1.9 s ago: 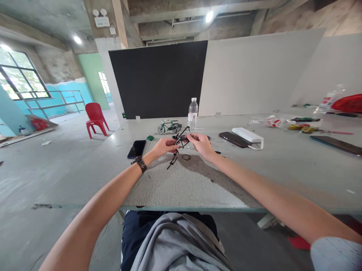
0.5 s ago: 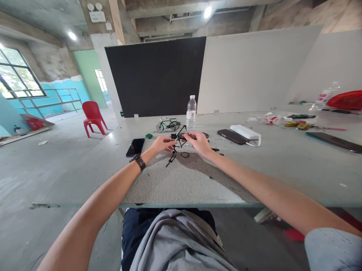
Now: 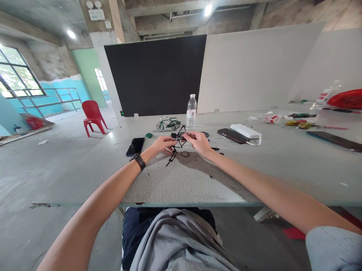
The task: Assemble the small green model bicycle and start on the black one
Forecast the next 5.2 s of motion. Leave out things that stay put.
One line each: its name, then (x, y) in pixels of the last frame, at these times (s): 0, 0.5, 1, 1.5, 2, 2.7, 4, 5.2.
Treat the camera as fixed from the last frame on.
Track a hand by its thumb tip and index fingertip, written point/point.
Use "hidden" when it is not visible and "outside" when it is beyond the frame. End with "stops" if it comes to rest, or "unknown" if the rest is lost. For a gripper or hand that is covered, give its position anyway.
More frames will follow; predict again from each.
black model bicycle frame: (179, 137) (180, 137) (179, 138) (179, 138) (180, 137) (179, 139) (170, 137) hidden
black model chain loop: (185, 154) (185, 154) (185, 154) (185, 154) (185, 154) (185, 154) (185, 154) (184, 140)

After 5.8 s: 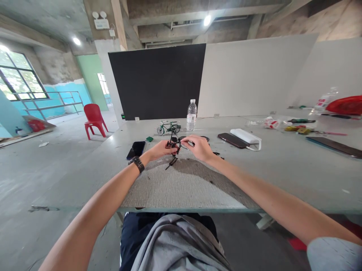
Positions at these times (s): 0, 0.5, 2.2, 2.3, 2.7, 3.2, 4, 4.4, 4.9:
black model chain loop: (184, 144) (184, 144) (177, 148) (177, 149) (177, 149) stops
small dark screwdriver: (191, 144) (190, 144) (186, 148) (187, 148) (187, 148) (187, 148) stops
right hand: (183, 142)/(180, 144) (183, 142)/(181, 143) (177, 149)/(175, 150) (178, 148)/(176, 149) (179, 148)/(177, 149) (179, 149)/(177, 149) (178, 150)/(176, 151) stops

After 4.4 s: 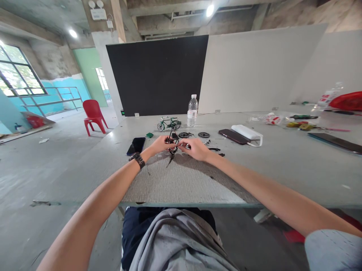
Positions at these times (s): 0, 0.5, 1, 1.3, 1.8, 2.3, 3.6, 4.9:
small dark screwdriver: (187, 146) (187, 147) (187, 148) (186, 149) (186, 149) (186, 149) (191, 139) (190, 141)
left hand: (180, 145)/(173, 147) (179, 145)/(173, 148) (179, 146)/(173, 149) (179, 146)/(173, 148) (179, 146)/(173, 148) (179, 146)/(173, 148) (177, 142)/(175, 140) (179, 146)/(175, 144)
right hand: (179, 147)/(177, 148) (179, 148)/(177, 148) (179, 150)/(177, 149) (179, 151)/(177, 150) (178, 151)/(177, 150) (179, 151)/(177, 150) (184, 137)/(185, 140) (183, 140)/(181, 141)

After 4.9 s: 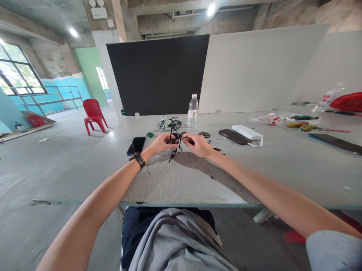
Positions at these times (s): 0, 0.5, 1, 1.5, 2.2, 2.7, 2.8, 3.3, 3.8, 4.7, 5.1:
small dark screwdriver: (191, 141) (191, 140) (195, 148) (193, 150) (192, 150) (193, 150) (193, 150) (194, 149) (194, 149) (193, 139) (193, 139)
right hand: (183, 140)/(181, 141) (183, 140)/(182, 141) (191, 152)/(187, 152) (188, 154)/(183, 156) (187, 155)/(181, 157) (188, 154)/(183, 156) (189, 154)/(184, 156) (189, 154)/(185, 156) (189, 154)/(183, 156) (183, 138)/(180, 139) (183, 138)/(181, 139)

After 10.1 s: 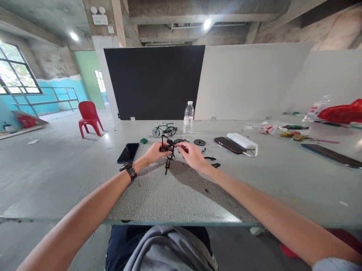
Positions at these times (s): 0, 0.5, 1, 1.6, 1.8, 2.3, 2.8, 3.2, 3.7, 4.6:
right hand: (178, 147)/(175, 148) (177, 147)/(175, 148) (175, 147)/(177, 149) (177, 145)/(177, 149) (177, 145)/(176, 148) (173, 148)/(176, 153) (173, 148)/(178, 155) (174, 147)/(177, 154) (173, 147)/(177, 154) (172, 149)/(173, 156)

